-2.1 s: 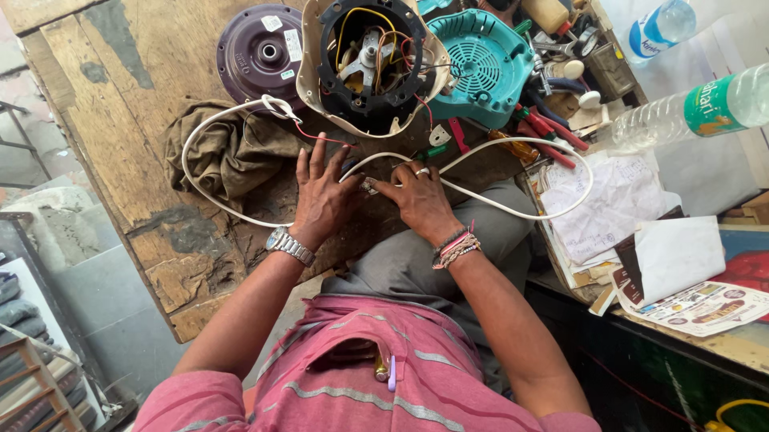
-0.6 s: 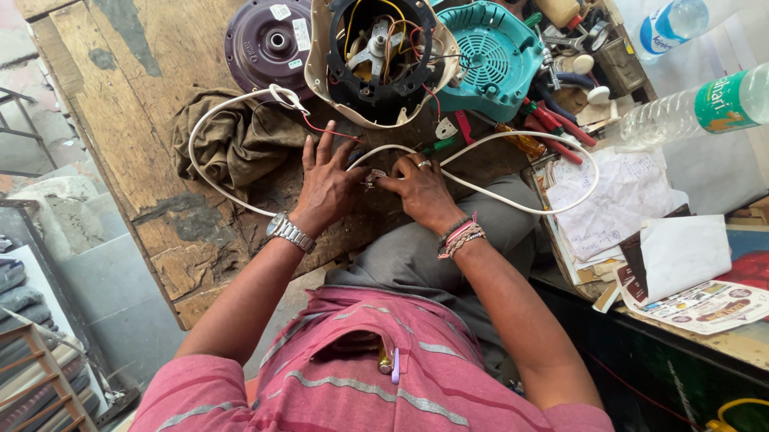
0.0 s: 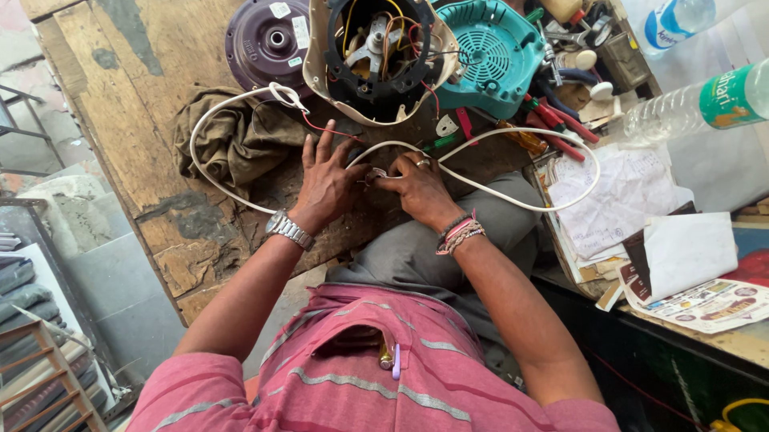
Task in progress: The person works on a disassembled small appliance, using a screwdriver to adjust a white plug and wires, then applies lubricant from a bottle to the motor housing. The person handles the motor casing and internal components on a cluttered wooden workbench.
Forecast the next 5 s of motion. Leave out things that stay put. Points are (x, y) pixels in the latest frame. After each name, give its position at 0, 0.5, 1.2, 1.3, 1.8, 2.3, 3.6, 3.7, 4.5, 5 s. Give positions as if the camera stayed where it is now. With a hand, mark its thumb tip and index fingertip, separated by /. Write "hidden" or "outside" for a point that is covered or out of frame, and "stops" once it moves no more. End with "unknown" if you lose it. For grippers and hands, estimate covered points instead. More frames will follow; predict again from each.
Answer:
white plug cover: (447, 125) (447, 125) (447, 125) (447, 125) (447, 125) (447, 125) (413, 135) (392, 159) (381, 183) (380, 190)
left hand: (362, 184)/(370, 169) (370, 183)/(373, 172) (372, 182)/(376, 175) (370, 181)/(375, 171) (323, 182)/(322, 172) (312, 191)/(317, 178) (342, 177)/(334, 172) (361, 189)/(354, 167) (376, 188)/(374, 158) (351, 197)/(353, 189)
right hand: (404, 189)/(379, 188) (399, 184)/(391, 170) (398, 176)/(387, 172) (395, 176)/(388, 174) (398, 176)/(388, 170) (422, 158)/(433, 137) (427, 138)/(423, 125) (406, 156)/(401, 147) (389, 176)/(383, 165) (381, 198)/(383, 180)

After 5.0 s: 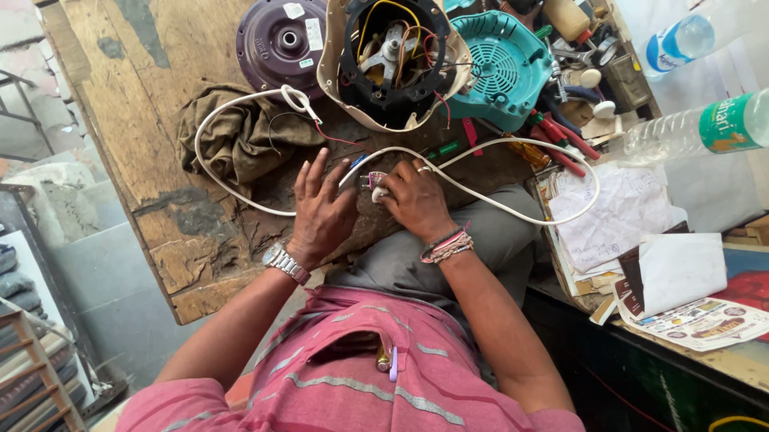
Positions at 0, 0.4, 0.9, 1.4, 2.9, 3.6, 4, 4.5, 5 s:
white plug cover: (380, 194) (382, 181) stops
left hand: (351, 200)/(353, 192) (376, 205)/(374, 173) (382, 201)/(384, 162) (376, 192)/(374, 169) (359, 186)/(366, 175) (373, 197)/(374, 168) (375, 194)/(372, 163) (366, 190)/(366, 171) (366, 191)/(365, 176)
right hand: (380, 202)/(384, 184) (388, 184)/(395, 176) (391, 182)/(390, 169) (394, 192)/(390, 171) (388, 190)/(379, 172) (401, 179)/(394, 175) (387, 186)/(379, 167) (386, 184)/(378, 166) (380, 192)/(379, 168)

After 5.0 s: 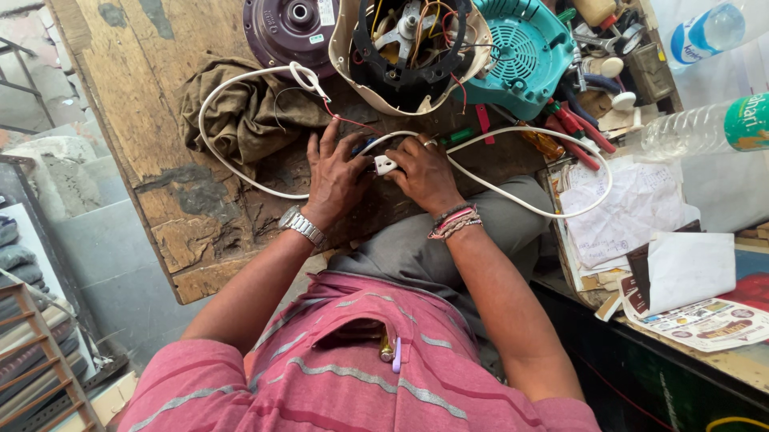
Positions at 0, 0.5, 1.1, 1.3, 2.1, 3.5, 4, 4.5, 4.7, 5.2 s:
pink plug body with white cord: (383, 166) (384, 166) (386, 167) (386, 166) (385, 168) (380, 137) (383, 141) (383, 149) (383, 146) (378, 144)
white plug cover: (384, 164) (386, 166) (388, 166) (388, 165) (385, 167) (383, 136) (386, 140) stops
left hand: (371, 177)/(371, 161) (371, 177)/(373, 162) (384, 180)/(383, 156) (386, 180)/(382, 153) (371, 172)/(378, 160) (371, 137)/(376, 134) (376, 139)/(380, 132) (382, 154)/(380, 141) stops
right hand: (385, 178)/(386, 153) (386, 178)/(388, 156) (392, 177)/(388, 156) (393, 178)/(389, 156) (394, 174)/(394, 160) (394, 158)/(403, 146) (399, 158)/(404, 148) (402, 162)/(407, 153) (400, 163)/(404, 153) (441, 127)/(447, 122)

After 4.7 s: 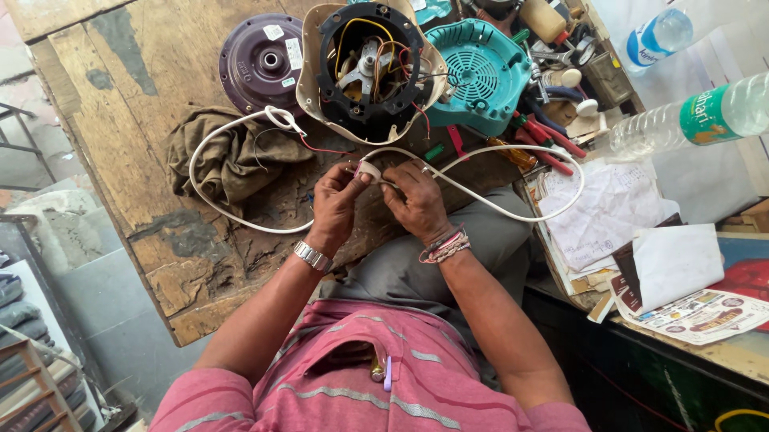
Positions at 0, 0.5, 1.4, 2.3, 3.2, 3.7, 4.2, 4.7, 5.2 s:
pink plug body with white cord: (367, 172) (362, 170) (368, 173) (374, 174) (377, 198) stops
white plug cover: (370, 170) (368, 170) (371, 176) (380, 174) (379, 196) stops
green-handled screwdriver: (433, 152) (433, 152) (433, 152) (433, 152) (433, 152) (429, 154) (425, 156) (398, 176) (395, 177)
left hand: (366, 176)/(364, 166) (368, 175)/(365, 168) (374, 178)/(369, 174) (380, 179)/(378, 174) (368, 208)/(377, 197) (374, 209)/(375, 198) (369, 207)/(375, 193) stops
right hand: (385, 186)/(387, 176) (420, 147)/(425, 143) (378, 178)/(380, 172) (393, 172)/(390, 161) (452, 151)/(463, 138) (435, 158)/(423, 136) (438, 162)/(448, 146) (400, 178)/(410, 157) (397, 178)/(404, 161)

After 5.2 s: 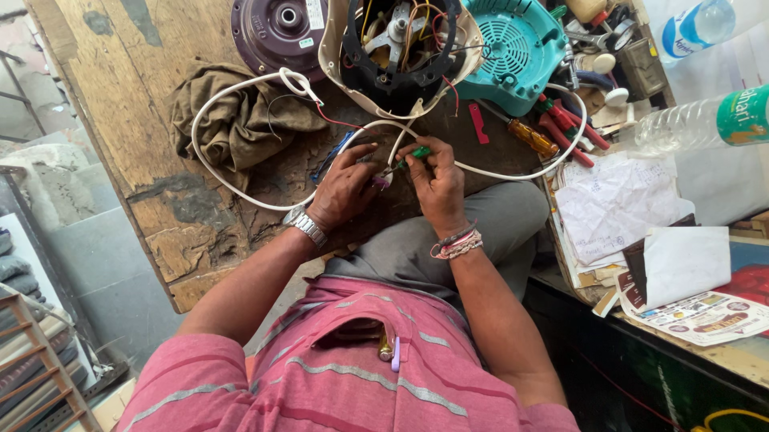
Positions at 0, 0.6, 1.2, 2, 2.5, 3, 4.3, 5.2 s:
green-handled screwdriver: (416, 155) (409, 157) (409, 154) (397, 155) stops
right hand: (409, 157)/(418, 139) (402, 160)/(412, 141) (401, 150)/(400, 126) (389, 155)/(387, 130) (386, 154)/(384, 130) (378, 158)/(381, 131) (382, 159)/(378, 137) (385, 154)/(386, 126)

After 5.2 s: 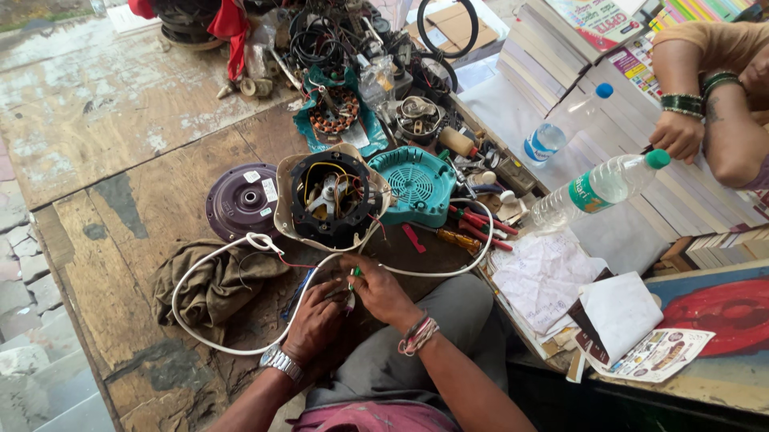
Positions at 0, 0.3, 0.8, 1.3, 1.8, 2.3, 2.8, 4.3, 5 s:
pink plug body with white cord: (350, 301) (346, 300) (339, 271) (342, 271) (350, 270) (342, 269) (343, 271) (345, 275) (346, 300)
white plug cover: (351, 299) (349, 296) (345, 272) (349, 273) (355, 272) (348, 270) (349, 274) (351, 277) (350, 304)
green-handled screwdriver: (356, 274) (378, 264) (391, 260) (392, 261) (372, 268) (384, 266) (371, 265) (389, 260) (381, 269)
left hand: (343, 311)/(344, 303) (342, 306)/(344, 287) (339, 275)/(337, 267) (342, 275)/(340, 262) (350, 277)/(346, 264) (345, 273)/(341, 265) (345, 274)/(339, 267) (343, 276)/(347, 265) (339, 299)/(350, 287)
right hand: (349, 279)/(345, 256) (366, 258)/(370, 240) (391, 255)/(397, 236) (392, 254)/(397, 238) (360, 277)/(365, 255) (376, 271)/(382, 258) (367, 265)/(368, 259) (395, 258)/(401, 246) (386, 266)/(389, 243)

